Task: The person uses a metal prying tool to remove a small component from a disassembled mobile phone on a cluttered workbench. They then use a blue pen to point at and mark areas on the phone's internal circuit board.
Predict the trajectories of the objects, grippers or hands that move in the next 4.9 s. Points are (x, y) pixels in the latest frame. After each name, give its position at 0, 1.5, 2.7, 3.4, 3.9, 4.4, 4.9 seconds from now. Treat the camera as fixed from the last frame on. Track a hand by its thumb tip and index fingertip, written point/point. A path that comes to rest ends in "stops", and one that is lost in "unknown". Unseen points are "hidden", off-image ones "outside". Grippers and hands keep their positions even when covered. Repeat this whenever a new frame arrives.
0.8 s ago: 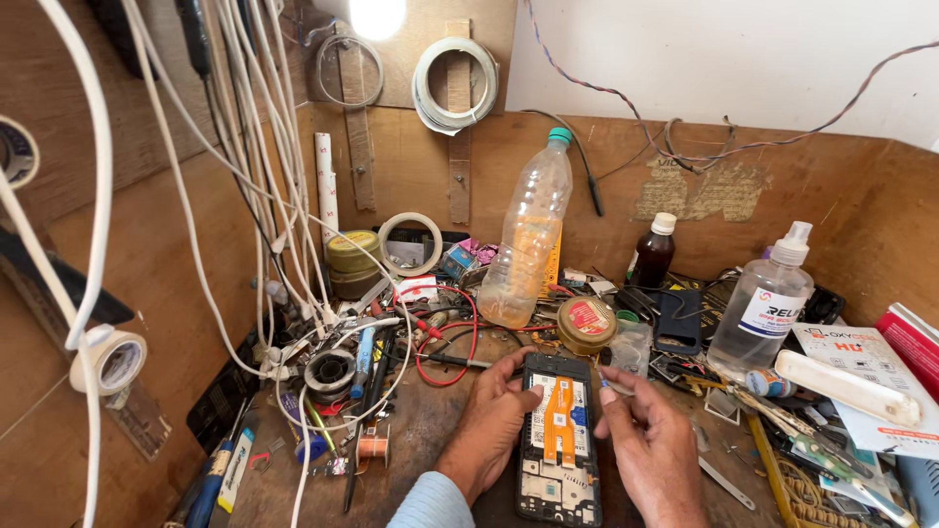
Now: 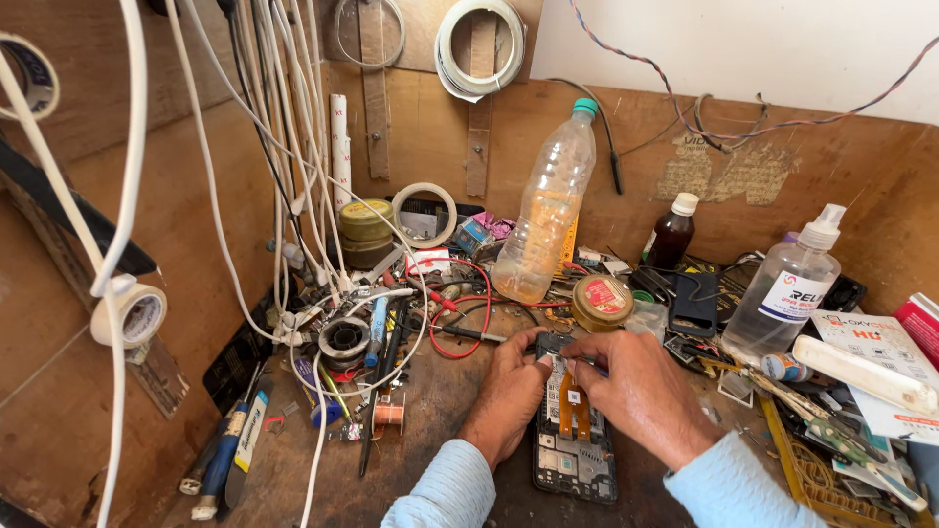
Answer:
disassembled mobile phone: (574, 421) (569, 413) (555, 406) (571, 415) (572, 416) (574, 418) (557, 419)

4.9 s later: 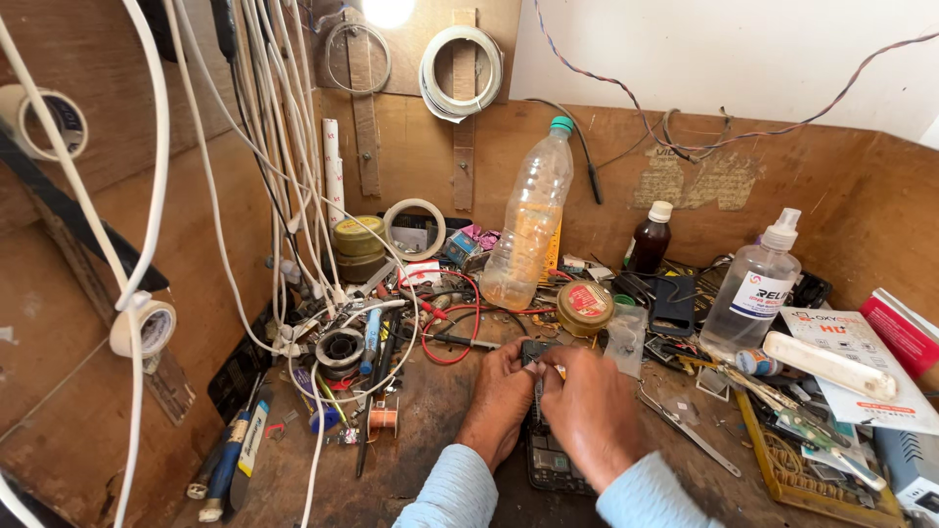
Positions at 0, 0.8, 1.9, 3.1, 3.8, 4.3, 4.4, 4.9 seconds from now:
disassembled mobile phone: (549, 425) (561, 423) (541, 417) (488, 407) (514, 384) (520, 371) stops
blue pen-like tool with metal tip: (560, 373) (647, 396) (641, 383) (623, 384) (670, 406) (670, 406) hidden hidden
small black phone component: (536, 349) (546, 332) (546, 332) (546, 332) (562, 333) (574, 334) (588, 325) (591, 333)
left hand: (542, 365)/(551, 344) (534, 367)/(538, 341) (538, 363)/(526, 347) (458, 420)/(445, 400) (492, 419)/(495, 397) (486, 410)/(504, 382) stops
right hand: (545, 369)/(544, 366) (634, 384)/(639, 374) (639, 380)/(644, 370) (601, 369)/(611, 362) (553, 353)/(571, 344) (578, 344)/(588, 337) (586, 335)/(598, 329) (613, 354)/(618, 346)

